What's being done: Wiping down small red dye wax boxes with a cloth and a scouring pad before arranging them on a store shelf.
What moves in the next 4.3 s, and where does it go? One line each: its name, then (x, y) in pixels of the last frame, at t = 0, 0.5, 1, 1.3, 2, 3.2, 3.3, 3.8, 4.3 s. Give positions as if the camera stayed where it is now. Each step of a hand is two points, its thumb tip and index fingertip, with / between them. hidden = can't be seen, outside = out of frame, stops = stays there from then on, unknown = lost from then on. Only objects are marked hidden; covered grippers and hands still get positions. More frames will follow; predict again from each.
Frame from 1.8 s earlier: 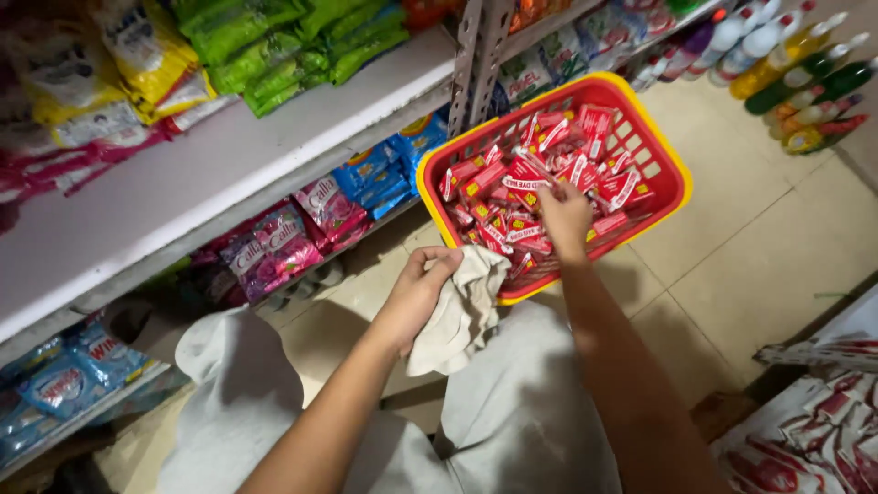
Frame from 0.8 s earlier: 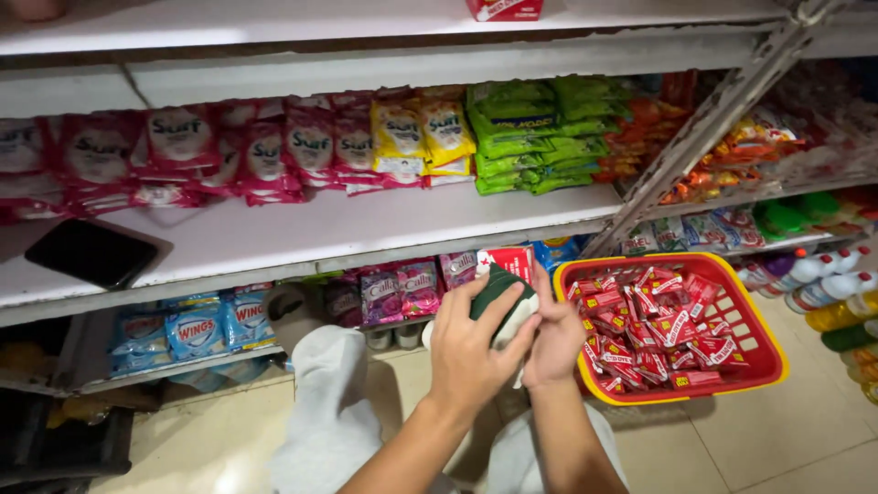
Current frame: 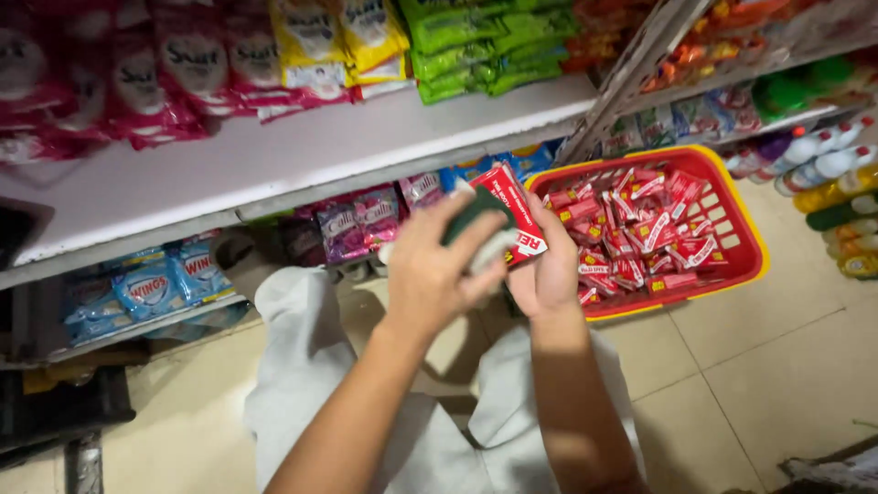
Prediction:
white cloth with green scouring pad: (476, 231) (505, 257) (469, 233) (476, 257) (428, 234) outside outside outside outside
small red dye wax box: (506, 215) (509, 220) (503, 222) (491, 222) (475, 240) (165, 484) outside outside outside
left hand: (502, 259)/(498, 214) (530, 285)/(524, 249) (497, 255)/(484, 220) (507, 279)/(494, 245) (464, 250)/(448, 217) outside outside outside outside
right hand: (541, 203)/(513, 183) (541, 205)/(488, 201) (539, 205)/(503, 190) (525, 207)/(478, 202) (497, 219)/(463, 193) (169, 454)/(101, 466) (136, 482)/outside outside outside

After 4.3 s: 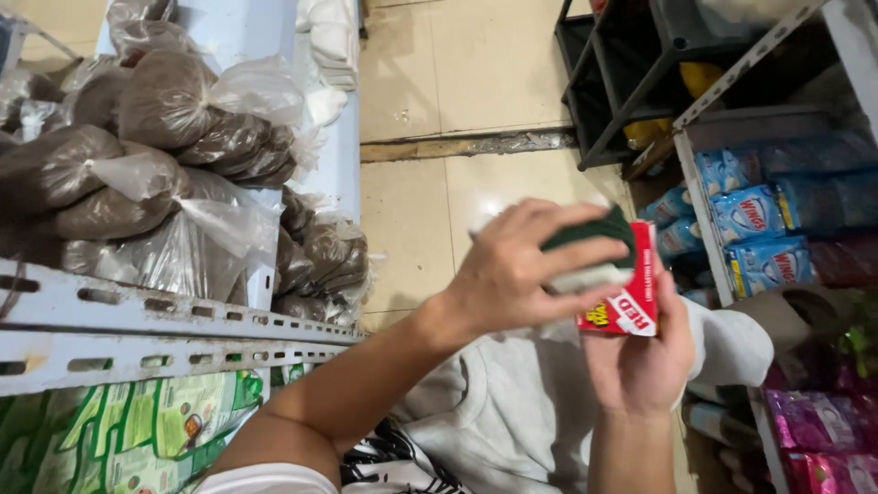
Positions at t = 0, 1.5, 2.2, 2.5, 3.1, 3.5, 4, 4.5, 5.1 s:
white cloth with green scouring pad: (587, 251) outside outside outside outside outside outside outside outside
small red dye wax box: (624, 285) outside outside outside outside outside outside outside outside
left hand: (614, 299)/(621, 255) outside outside outside outside outside outside outside outside
right hand: (670, 278)/(642, 235) outside outside outside outside outside outside outside outside

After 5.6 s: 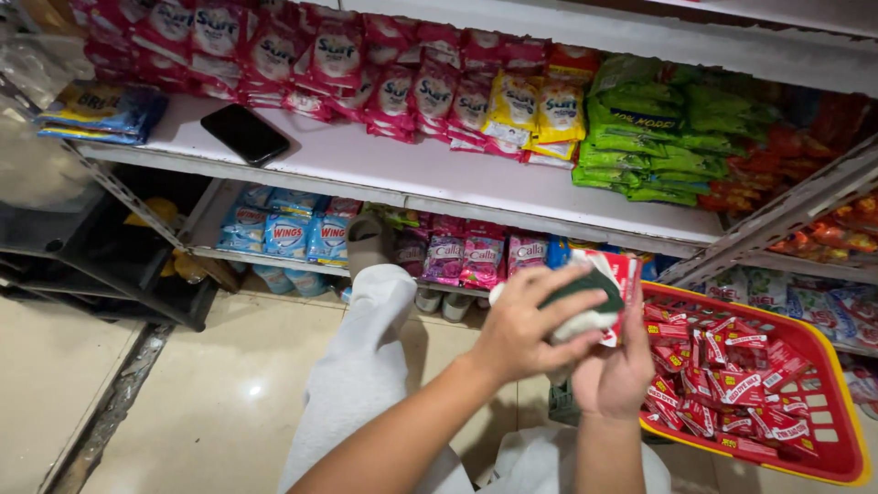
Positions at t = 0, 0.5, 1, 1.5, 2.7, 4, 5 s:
white cloth with green scouring pad: (579, 302) (597, 304) (647, 332) (618, 358) (595, 364) (611, 341) (624, 344)
small red dye wax box: (612, 292) (633, 297) (662, 307) (651, 329) (629, 331) (626, 335) (642, 348)
left hand: (593, 334)/(594, 292) (614, 352)/(603, 296) (659, 382)/(662, 328) (627, 359)/(604, 305) (594, 367)/(584, 323) (635, 368)/(637, 322) (638, 384)/(651, 337)
right hand: (639, 307)/(625, 267) (669, 307)/(645, 260) (683, 334)/(671, 284) (700, 340)/(675, 302) (646, 328)/(646, 305) (673, 337)/(628, 308) (686, 342)/(645, 315)

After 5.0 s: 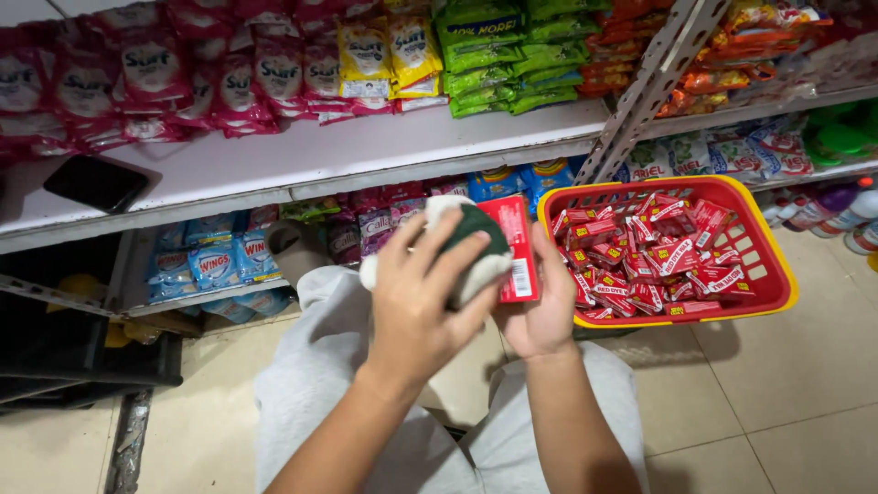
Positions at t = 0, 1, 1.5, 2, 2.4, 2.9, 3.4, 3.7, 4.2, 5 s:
white cloth with green scouring pad: (464, 250) (450, 239) (459, 220) (434, 223) (408, 227) (405, 250) (413, 257) (418, 256) (424, 255) (431, 263)
small red dye wax box: (508, 248) (500, 257) (502, 246) (486, 240) (477, 243) (468, 262) (472, 268) (475, 268) (479, 266) (473, 258)
left hand: (494, 282)/(478, 234) (471, 288)/(466, 235) (483, 253)/(472, 207) (459, 255)/(441, 213) (437, 262)/(417, 220) (419, 278)/(416, 235) (429, 273)/(424, 235) (433, 270)/(423, 232) (439, 256)/(428, 222) (431, 236)/(430, 213)
right hand: (545, 229)/(500, 217) (529, 227)/(485, 215) (530, 220)/(494, 217) (512, 218)/(470, 211) (497, 231)/(467, 225) (447, 275)/(445, 214) (450, 280)/(442, 225) (451, 274)/(457, 211) (471, 287)/(479, 217) (491, 249)/(477, 221)

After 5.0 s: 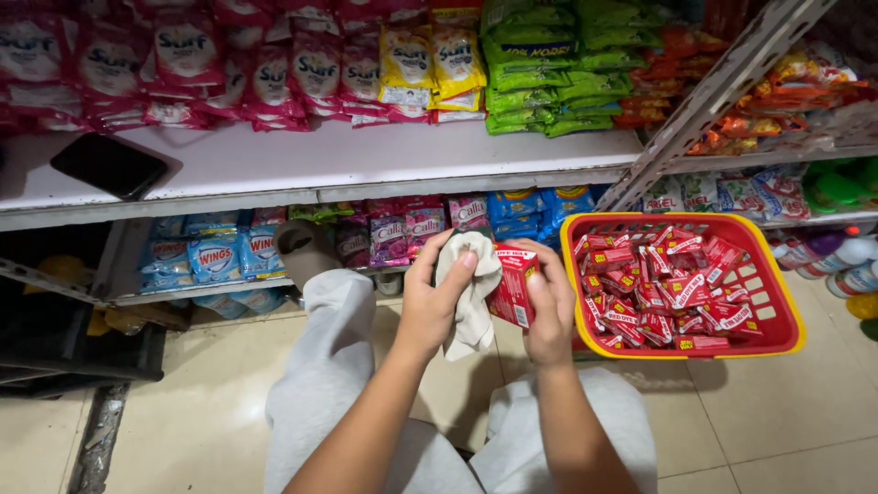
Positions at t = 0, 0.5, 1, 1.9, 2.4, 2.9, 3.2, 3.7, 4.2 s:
white cloth with green scouring pad: (469, 285) (435, 281) (461, 278) (463, 285) (468, 295) (485, 289) (493, 290) (455, 272) (474, 268)
small red dye wax box: (513, 284) (482, 272) (512, 255) (508, 271) (517, 267) (535, 250) (543, 250) (505, 265) (517, 266)
left hand: (473, 259)/(470, 233) (430, 252)/(428, 237) (483, 282)/(456, 241) (481, 279)/(465, 242) (482, 298)/(463, 261) (491, 304)/(491, 264) (503, 308)/(506, 264) (467, 277)/(457, 238) (495, 274)/(476, 239)
right hand: (534, 277)/(518, 246) (482, 263)/(484, 243) (523, 233)/(511, 207) (515, 254)/(514, 219) (528, 247)/(533, 219) (543, 243)/(549, 207) (553, 243)/(557, 208) (508, 258)/(518, 215) (518, 270)/(537, 223)

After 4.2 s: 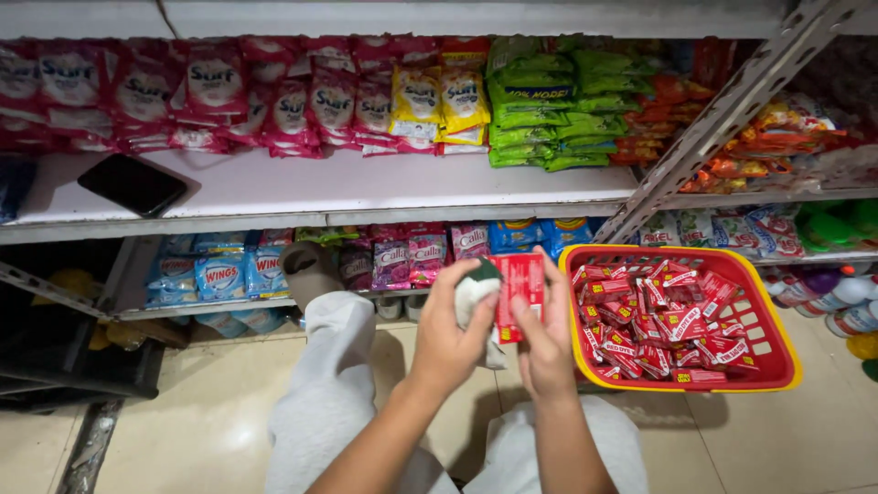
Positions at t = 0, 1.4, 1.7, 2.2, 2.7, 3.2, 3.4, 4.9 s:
white cloth with green scouring pad: (477, 294) (503, 297) (505, 318) (506, 324) (506, 318) (506, 325) (500, 327) (482, 299)
small red dye wax box: (519, 294) (542, 286) (548, 274) (517, 273) (524, 272) (523, 271) (524, 267) (516, 310)
left hand: (497, 300)/(480, 267) (514, 302)/(500, 265) (513, 328)/(506, 289) (518, 349)/(515, 309) (517, 346)/(514, 294) (515, 348)/(513, 299) (514, 355)/(512, 308) (493, 316)/(481, 272)
right hand: (519, 298)/(538, 253) (541, 308)/(567, 241) (562, 294)/(578, 238) (535, 280)/(523, 277) (541, 279)/(534, 276) (538, 281)/(532, 269) (543, 282)/(538, 257) (536, 283)/(495, 265)

